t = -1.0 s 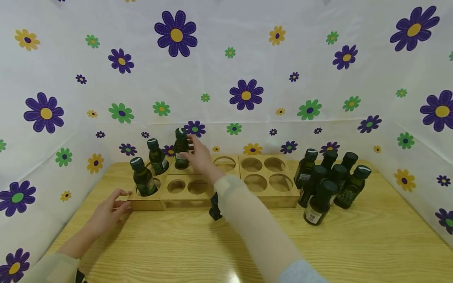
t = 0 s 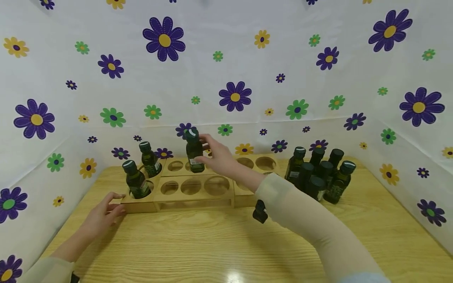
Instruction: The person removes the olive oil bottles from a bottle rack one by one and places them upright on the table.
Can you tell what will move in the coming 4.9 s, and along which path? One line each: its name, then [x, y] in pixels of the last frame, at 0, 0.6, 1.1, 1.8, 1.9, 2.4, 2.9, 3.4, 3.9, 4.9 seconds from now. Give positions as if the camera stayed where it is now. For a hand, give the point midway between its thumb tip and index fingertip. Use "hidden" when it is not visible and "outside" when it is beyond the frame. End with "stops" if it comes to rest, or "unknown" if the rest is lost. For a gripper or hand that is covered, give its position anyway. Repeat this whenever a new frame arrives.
dark green olive oil bottle: [195, 152] [232, 169] [278, 187] [332, 215] [335, 212] [332, 202] [330, 200] stops
right hand: [198, 148] [234, 164] [280, 183] [331, 207] [334, 205] [331, 196] [335, 192] [336, 181] [266, 184] [187, 176]

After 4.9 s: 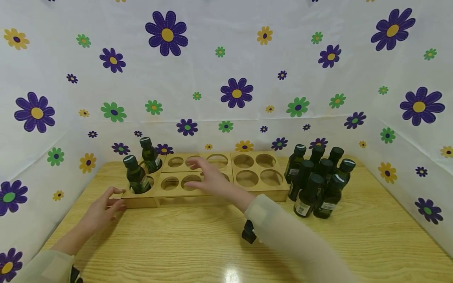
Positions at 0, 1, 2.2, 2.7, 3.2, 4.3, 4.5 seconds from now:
dark green olive oil bottle: [137, 175] [136, 175] [138, 176] [133, 166] [148, 160] [243, 182] [269, 187]
right hand: [188, 172] [148, 168] [143, 172] [140, 163] [155, 158] [246, 180] [272, 186]

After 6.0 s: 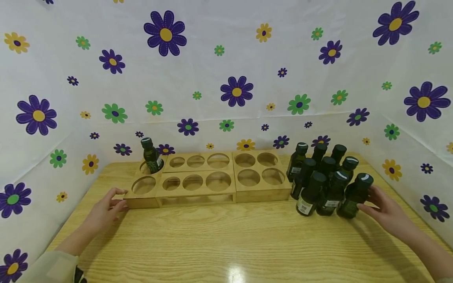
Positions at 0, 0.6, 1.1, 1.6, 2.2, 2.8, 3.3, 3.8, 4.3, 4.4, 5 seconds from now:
right hand: [354, 192] [356, 187] [352, 192] [274, 191] [216, 170] [180, 154] [171, 149] [161, 151] [156, 154] stops

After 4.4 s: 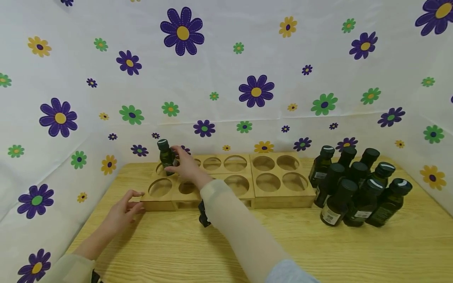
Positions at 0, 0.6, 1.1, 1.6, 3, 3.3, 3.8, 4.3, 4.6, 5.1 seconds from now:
dark green olive oil bottle: [167, 158] [167, 159] [167, 159] [168, 154] [215, 171] [239, 178] [288, 183] [334, 201] [350, 210] hidden
right hand: [171, 157] [170, 155] [172, 155] [172, 148] [219, 166] [242, 174] [290, 180] [336, 197] [352, 206] unknown

